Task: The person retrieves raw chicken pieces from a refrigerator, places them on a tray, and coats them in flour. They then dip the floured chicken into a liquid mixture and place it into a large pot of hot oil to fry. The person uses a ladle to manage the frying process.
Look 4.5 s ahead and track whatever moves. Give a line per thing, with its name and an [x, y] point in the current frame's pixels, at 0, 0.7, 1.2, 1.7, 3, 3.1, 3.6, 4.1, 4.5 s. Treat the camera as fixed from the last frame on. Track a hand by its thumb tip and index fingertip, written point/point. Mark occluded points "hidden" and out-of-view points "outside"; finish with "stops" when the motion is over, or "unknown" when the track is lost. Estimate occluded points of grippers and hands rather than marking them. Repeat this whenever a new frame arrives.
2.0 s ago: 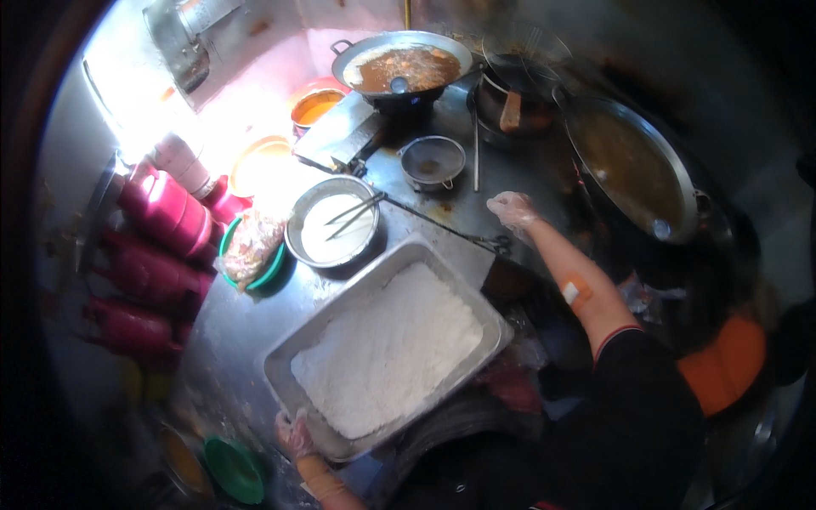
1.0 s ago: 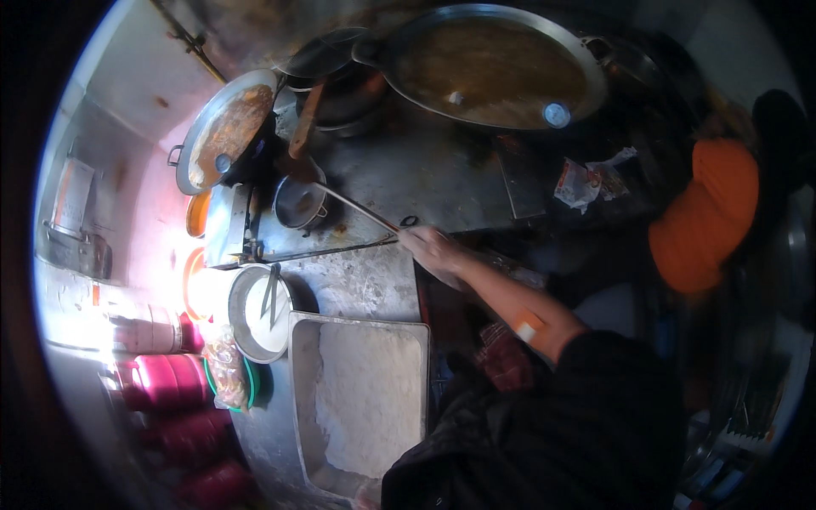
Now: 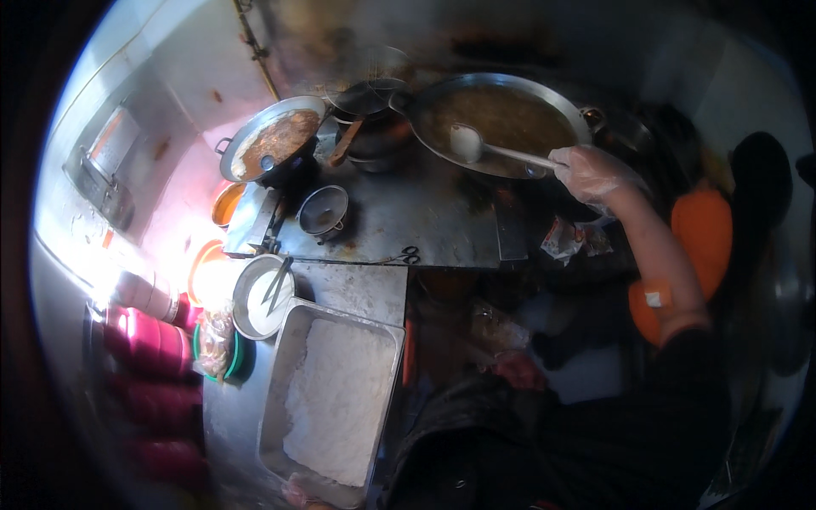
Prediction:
metal tray of flour: [331, 400] [339, 400] [349, 396] [353, 397] [345, 455] [334, 453] [310, 429] [331, 441] [331, 440]
long metal wok spatula: [502, 152] [512, 140] [464, 128] [366, 186] [359, 176] stops
left hand: [292, 463]/[288, 463] [291, 477]/[289, 476] [297, 476]/[295, 473] [302, 479]/[298, 478] outside outside outside outside outside/[296, 506]
right hand: [559, 166]/[555, 163] [548, 143]/[544, 142] [531, 153]/[529, 144] [411, 209]/[416, 210] [352, 362]/[351, 358] [349, 380]/[346, 372] [323, 360]/[317, 347] [381, 396]/[380, 376] [459, 442]/[453, 439]

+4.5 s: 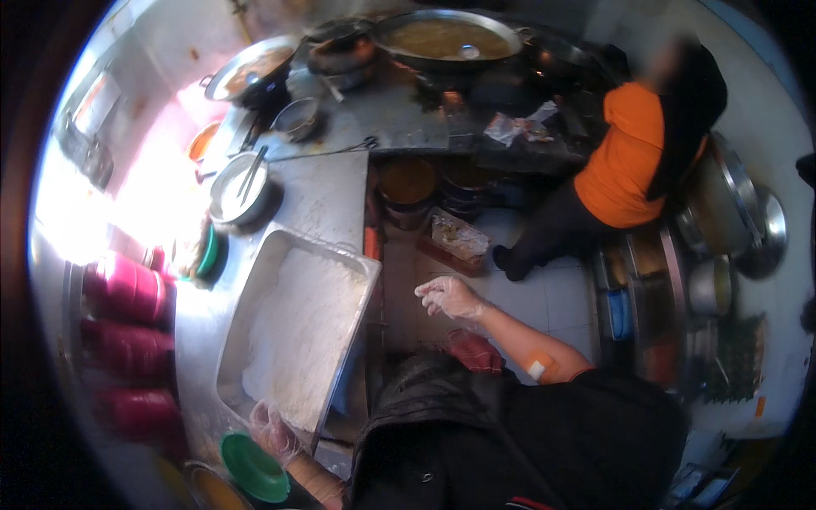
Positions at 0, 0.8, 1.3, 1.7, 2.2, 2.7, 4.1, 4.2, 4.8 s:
metal tray of flour: [298, 331] [284, 316] stops
wire skimmer with wooden handle: [335, 38] [335, 38] [335, 38] [335, 38] [335, 38] [335, 38] [314, 17] [313, 15] [286, 40]
left hand: [275, 410]/[261, 405] [552, 368]/[548, 329] [499, 303]/[500, 285] [472, 286]/[474, 277] [469, 291]/[472, 283] [467, 281]/[474, 271] [312, 226]/[306, 235] stops
right hand: [424, 294]/[418, 295] [508, 343]/[498, 326] [457, 284]/[455, 270] [438, 271]/[440, 258] [434, 276]/[439, 262] [431, 273]/[437, 258] [311, 54]/[313, 55] [310, 54]/[311, 55] [303, 61]/[302, 61]

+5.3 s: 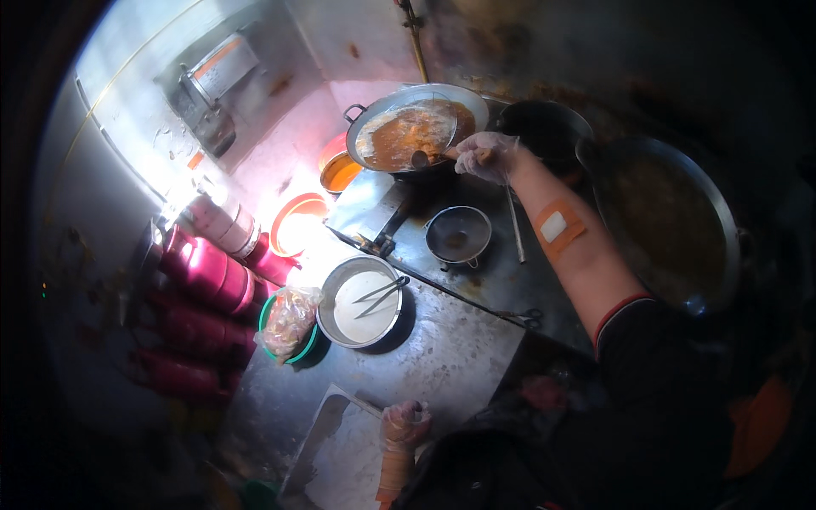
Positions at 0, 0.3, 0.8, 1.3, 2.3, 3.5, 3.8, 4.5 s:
wire skimmer with wooden handle: [431, 140] [423, 141] [426, 131] [427, 128] [438, 83] [470, 81] [525, 112] [549, 159]
left hand: [425, 411]/[418, 412] [424, 410]/[417, 409] [423, 410]/[415, 410] [421, 409]/[415, 409] [425, 410]/[417, 409] [426, 407]/[418, 409] [426, 404]/[418, 406] [342, 449]/[354, 429]
right hand: [460, 150]/[465, 155] [460, 148]/[451, 159] [458, 165]/[452, 172] [455, 166]/[450, 172] [486, 146]/[491, 139] [479, 170]/[484, 174] [530, 167]/[528, 174] [414, 445]/[399, 420]

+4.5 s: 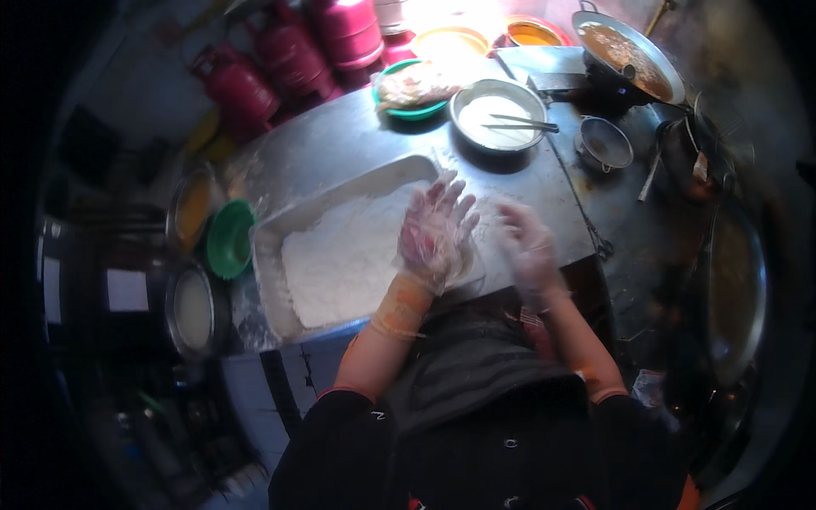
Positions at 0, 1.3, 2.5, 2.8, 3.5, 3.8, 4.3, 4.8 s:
left hand: [415, 192]/[447, 182] [359, 378]/[365, 381] [371, 407]/[382, 407] [410, 404]/[415, 395] [510, 432]/[502, 424] [524, 443]/[518, 431] [532, 390]/[531, 385] [554, 382]/[547, 381]
right hand: [496, 237]/[500, 204] [341, 433]/[341, 423] [359, 426]/[366, 426] [400, 397]/[406, 393] [486, 382]/[489, 372] [508, 384]/[513, 374] [536, 378]/[534, 372] [542, 405]/[541, 409]

